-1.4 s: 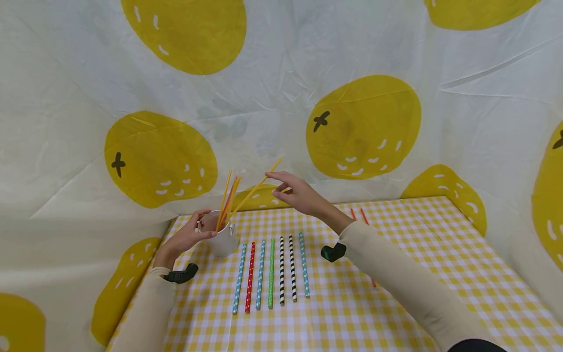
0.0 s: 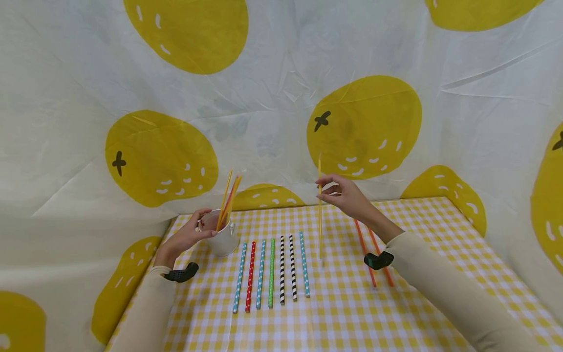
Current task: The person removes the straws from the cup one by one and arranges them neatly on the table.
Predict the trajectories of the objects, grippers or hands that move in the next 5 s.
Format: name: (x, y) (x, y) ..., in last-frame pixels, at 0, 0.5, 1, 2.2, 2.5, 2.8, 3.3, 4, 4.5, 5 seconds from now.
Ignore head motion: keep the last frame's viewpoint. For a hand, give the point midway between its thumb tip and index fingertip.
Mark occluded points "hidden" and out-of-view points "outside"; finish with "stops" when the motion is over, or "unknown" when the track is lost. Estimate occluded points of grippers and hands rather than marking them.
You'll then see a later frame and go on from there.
yellow plastic straw: (320, 203) (340, 211) (360, 218) (387, 240) (389, 243) stops
right hand: (323, 191) (342, 193) (363, 195) (385, 220) (386, 225) (384, 228) stops

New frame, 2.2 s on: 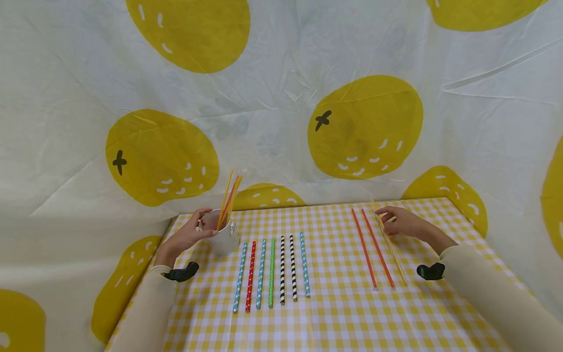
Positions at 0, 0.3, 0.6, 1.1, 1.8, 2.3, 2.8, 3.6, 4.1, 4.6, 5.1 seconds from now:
right hand: (386, 220) (386, 225) (384, 228) (382, 229) (383, 229) (382, 230) (381, 228) (347, 205) (322, 204) (299, 201) (271, 201)

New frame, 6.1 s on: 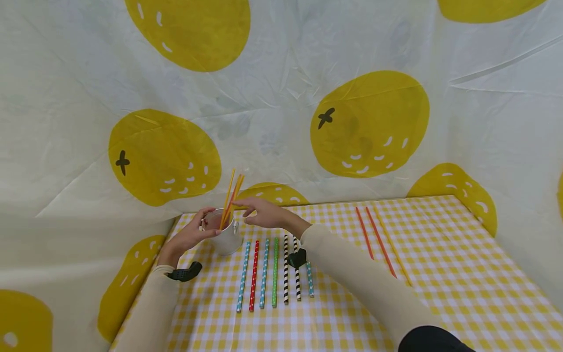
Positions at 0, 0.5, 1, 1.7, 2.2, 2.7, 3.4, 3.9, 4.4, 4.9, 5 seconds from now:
yellow straw in clear wrapper: (233, 201) (234, 202) (245, 194) (263, 182) (288, 179) (302, 183) (322, 184) (342, 194) (357, 201) (374, 211) (376, 213)
right hand: (242, 212) (246, 211) (255, 202) (275, 183) (300, 175) (310, 174) (326, 173) (343, 179) (358, 187) (375, 197) (377, 199)

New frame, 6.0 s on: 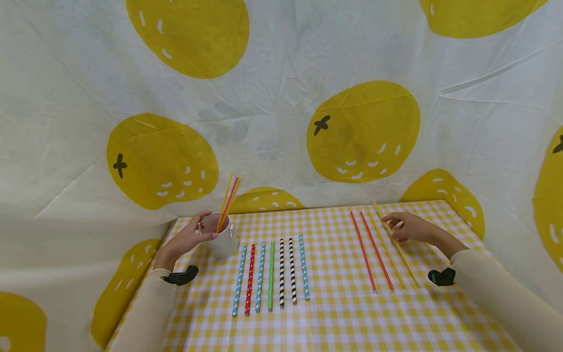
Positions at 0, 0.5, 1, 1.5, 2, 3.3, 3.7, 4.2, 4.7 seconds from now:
right hand: (393, 228) (392, 234) (394, 237) (389, 227) (364, 216) (294, 206) (279, 204) (259, 201) (241, 203)

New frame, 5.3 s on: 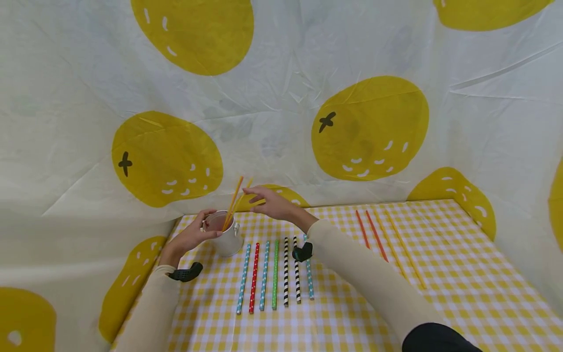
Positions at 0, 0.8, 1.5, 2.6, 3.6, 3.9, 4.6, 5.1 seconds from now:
yellow plastic straw: (238, 202) (248, 196) (272, 182) (319, 199) (359, 201) (373, 206) (403, 216) (412, 224)
right hand: (251, 200) (269, 187) (295, 173) (325, 177) (363, 181) (376, 183) (403, 192) (409, 203)

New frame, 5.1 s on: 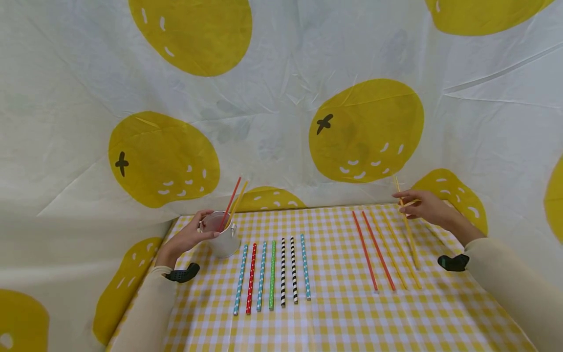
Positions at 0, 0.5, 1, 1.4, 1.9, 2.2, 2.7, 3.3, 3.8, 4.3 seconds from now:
yellow plastic straw: (407, 224) (412, 240) (414, 247) stops
right hand: (404, 204) (406, 221) (408, 234) (409, 237) (407, 236) (407, 232) (387, 214) (355, 204) (327, 201) (298, 198)

